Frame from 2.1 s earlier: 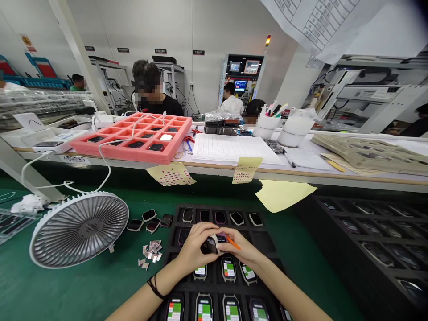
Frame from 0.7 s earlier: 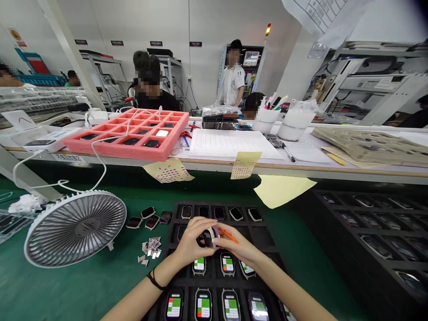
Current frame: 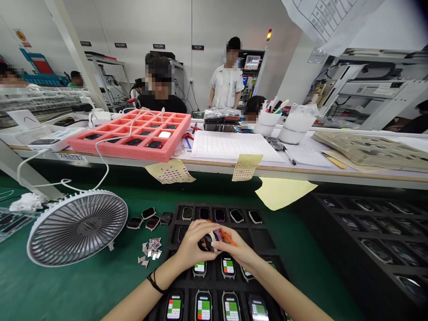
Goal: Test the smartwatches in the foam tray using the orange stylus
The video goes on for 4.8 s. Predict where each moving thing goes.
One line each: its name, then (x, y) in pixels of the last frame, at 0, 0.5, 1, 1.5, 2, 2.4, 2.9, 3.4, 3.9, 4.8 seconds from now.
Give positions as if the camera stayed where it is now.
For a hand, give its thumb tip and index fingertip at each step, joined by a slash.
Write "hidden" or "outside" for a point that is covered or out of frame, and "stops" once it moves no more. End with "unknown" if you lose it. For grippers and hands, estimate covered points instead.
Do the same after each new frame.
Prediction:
orange stylus: (227, 237) (247, 233) (249, 233) (247, 234) (246, 238) stops
right hand: (213, 242)/(207, 227) (242, 220)/(230, 237) (244, 220)/(231, 240) (241, 220)/(231, 241) (238, 226)/(227, 248) (238, 226)/(228, 249) stops

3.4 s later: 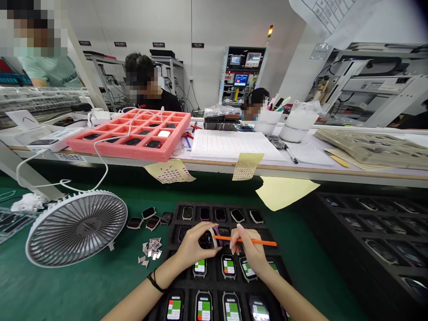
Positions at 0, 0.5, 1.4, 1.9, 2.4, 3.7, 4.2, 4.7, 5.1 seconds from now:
orange stylus: (245, 240) (246, 240) (246, 241) (246, 244) (231, 234) (278, 239) (238, 263) (233, 262) (232, 261)
silver smartwatch: (208, 239) (208, 239) (208, 239) (207, 238) (211, 235) (244, 236) (243, 240) stops
purple smartwatch: (217, 235) (216, 234) (216, 234) (215, 233) (219, 231) (265, 238) stops
silver smartwatch: (229, 267) (229, 267) (229, 267) (229, 267) (229, 267) (229, 267) (229, 267) (229, 267) (222, 280)
left hand: (219, 247)/(220, 227) (219, 246)/(220, 226) (219, 246)/(220, 226) (219, 246)/(220, 225) (216, 243)/(219, 222) (249, 244)/(248, 230) (201, 258)/(197, 260) (201, 262)/(197, 262) (207, 259)/(202, 261)
right hand: (238, 227)/(228, 250) (238, 226)/(230, 251) (240, 227)/(230, 251) (239, 229)/(229, 251) (214, 237)/(228, 236) (267, 235)/(279, 245) (234, 262)/(231, 269) (228, 261)/(229, 268) (221, 259)/(229, 267)

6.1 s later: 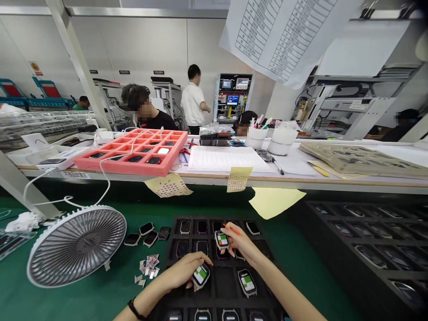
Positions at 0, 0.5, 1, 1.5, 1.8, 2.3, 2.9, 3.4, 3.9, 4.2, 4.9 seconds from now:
silver smartwatch: (201, 276) (205, 237) (204, 240) (203, 241) (203, 240) (203, 241) (203, 241) (202, 236) (201, 235) (201, 236) (202, 240)
left hand: (207, 256)/(213, 264) (209, 239)/(208, 227) (205, 235)/(208, 232) (207, 239)/(209, 231) (207, 239)/(209, 231) (208, 239)/(209, 232) (205, 236)/(208, 231) (210, 244)/(206, 227) (206, 239)/(204, 225) (207, 239)/(205, 227) (205, 236)/(207, 232)
right hand: (221, 227)/(229, 233) (220, 235)/(230, 231) (220, 236)/(228, 236) (220, 236)/(228, 237) (220, 237)/(228, 236) (219, 236)/(228, 237) (220, 236)/(228, 237) (218, 242)/(229, 235) (219, 239)/(228, 237) stops

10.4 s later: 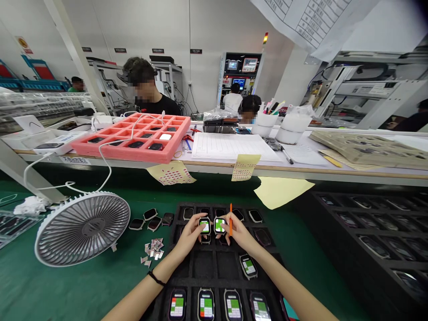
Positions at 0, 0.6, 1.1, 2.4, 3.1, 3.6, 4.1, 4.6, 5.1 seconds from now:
silver smartwatch: (205, 226) (204, 225) (204, 229) (205, 228) (206, 231) stops
left hand: (208, 223)/(208, 215) (210, 227)/(208, 215) (206, 221)/(208, 218) (208, 224)/(208, 218) (208, 225)/(210, 222) (210, 229)/(213, 228) (212, 229)/(213, 226) (213, 230)/(213, 226) (209, 225)/(212, 226)

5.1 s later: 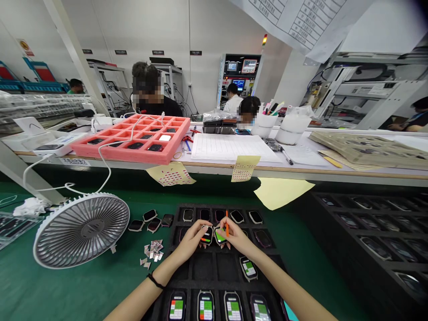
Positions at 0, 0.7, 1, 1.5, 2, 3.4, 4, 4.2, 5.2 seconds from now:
silver smartwatch: (220, 235) (219, 236) (220, 233) (222, 226) (222, 226) (222, 226) (220, 227) (220, 231) (217, 240)
left hand: (209, 227)/(212, 227) (210, 228)/(212, 227) (212, 232)/(212, 224) (212, 233)/(209, 222) (207, 225)/(209, 220) (208, 227)/(208, 220) (211, 237)/(211, 219) (213, 243)/(220, 226) (217, 247)/(221, 231)
right hand: (216, 230)/(222, 230) (215, 230)/(222, 230) (217, 228)/(226, 228) (218, 232)/(229, 225) (220, 226)/(230, 225) (218, 231)/(230, 225) (219, 226)/(227, 227) (215, 231)/(224, 233) (215, 245)/(226, 236)

